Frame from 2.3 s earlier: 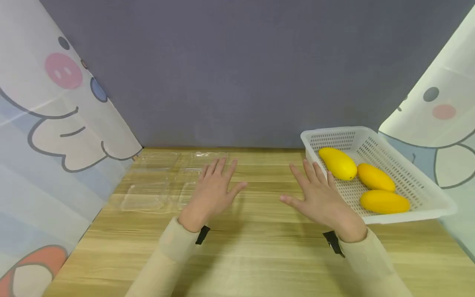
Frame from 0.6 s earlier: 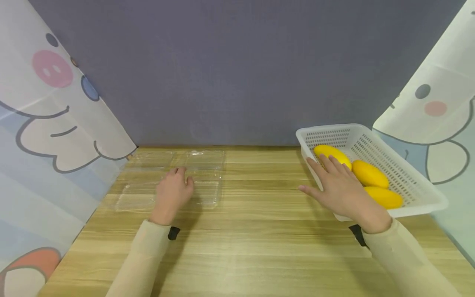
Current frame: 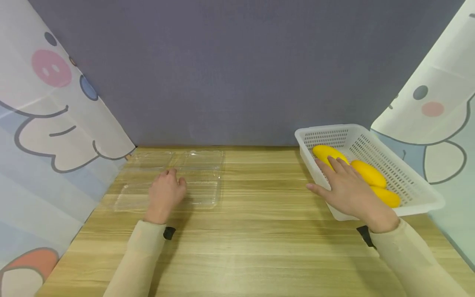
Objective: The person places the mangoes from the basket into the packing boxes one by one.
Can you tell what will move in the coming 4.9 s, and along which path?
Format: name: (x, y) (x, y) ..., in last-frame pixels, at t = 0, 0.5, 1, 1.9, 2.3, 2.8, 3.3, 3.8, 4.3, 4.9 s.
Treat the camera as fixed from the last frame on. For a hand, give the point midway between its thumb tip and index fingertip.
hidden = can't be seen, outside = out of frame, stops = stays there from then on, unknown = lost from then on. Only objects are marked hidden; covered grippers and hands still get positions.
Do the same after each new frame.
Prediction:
clear plastic clamshell box: (199, 178) (198, 179) (201, 178) (206, 177) (210, 177) (213, 179) (216, 179) (219, 180) (222, 181) (225, 182)
left hand: (172, 176) (168, 181) (167, 181) (174, 181) (178, 183) (183, 184) (187, 185) (190, 186) (193, 186) (196, 186)
right hand: (314, 172) (323, 173) (335, 168) (347, 167) (353, 168) (357, 170) (362, 173) (365, 178) (367, 183) (368, 190)

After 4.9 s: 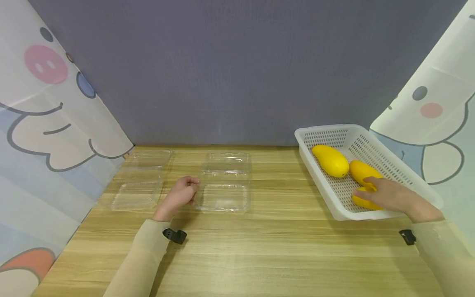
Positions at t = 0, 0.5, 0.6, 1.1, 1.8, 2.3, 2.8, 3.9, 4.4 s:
yellow-orange mango: (374, 199) (374, 199) (374, 199) (373, 199) (372, 199) (370, 199) (370, 199) (366, 194) (365, 191)
right hand: (367, 190) (366, 193) (365, 194) (363, 200) (362, 202) (362, 199) (361, 201) (359, 190) (356, 185)

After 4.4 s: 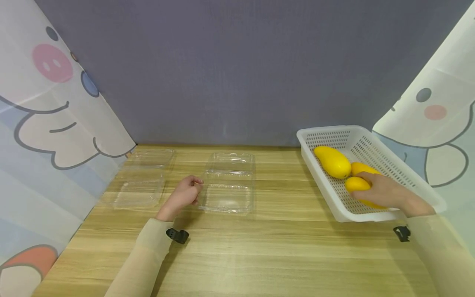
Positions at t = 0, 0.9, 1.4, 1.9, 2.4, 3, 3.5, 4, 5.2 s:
clear plastic clamshell box: (229, 182) (231, 182) (231, 182) (232, 182) (234, 182) (237, 183) (239, 184) stops
yellow-orange mango: (367, 192) (366, 187) (362, 185) (360, 183) (355, 179) (349, 179) (345, 177) (342, 178) (334, 182)
left hand: (200, 186) (202, 186) (203, 187) (204, 186) (205, 188) (207, 188) (208, 188) stops
right hand: (358, 186) (358, 182) (353, 179) (351, 178) (346, 176) (341, 175) (337, 174) (334, 175) (325, 180)

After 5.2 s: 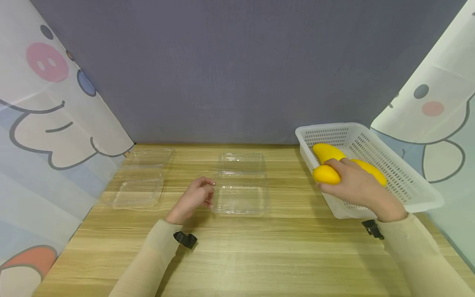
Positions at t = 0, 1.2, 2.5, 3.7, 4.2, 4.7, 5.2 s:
yellow-orange mango: (333, 179) (322, 183) (308, 187) (297, 186) (291, 187) (286, 186) (281, 185)
right hand: (324, 177) (312, 181) (298, 186) (286, 185) (279, 185) (275, 185) (269, 184)

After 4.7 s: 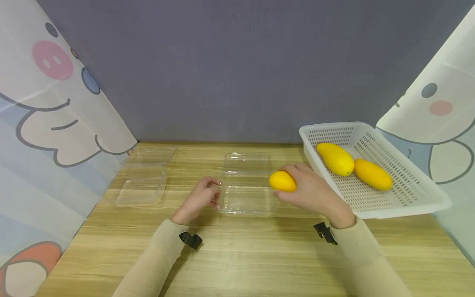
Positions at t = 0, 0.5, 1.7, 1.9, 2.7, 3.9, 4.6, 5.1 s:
yellow-orange mango: (289, 186) (283, 184) (275, 181) (273, 181) (268, 180) (262, 187) (258, 190) (257, 193)
left hand: (218, 189) (219, 190) (221, 191) (221, 191) (223, 191) (225, 193) stops
right hand: (278, 185) (272, 184) (262, 181) (260, 179) (255, 179) (253, 186) (249, 189) (248, 191)

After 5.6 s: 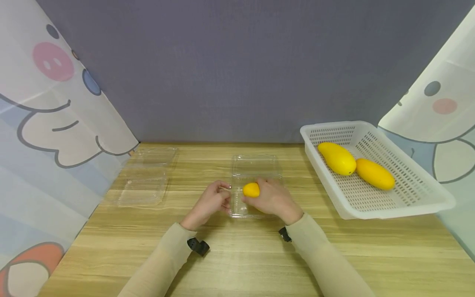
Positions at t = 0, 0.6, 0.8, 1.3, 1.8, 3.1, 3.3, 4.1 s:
yellow-orange mango: (258, 196) (256, 198) (256, 198) (256, 200) (254, 201) (248, 200) stops
right hand: (249, 192) (249, 196) (249, 197) (251, 203) (252, 200) (247, 194) (247, 194) (251, 190)

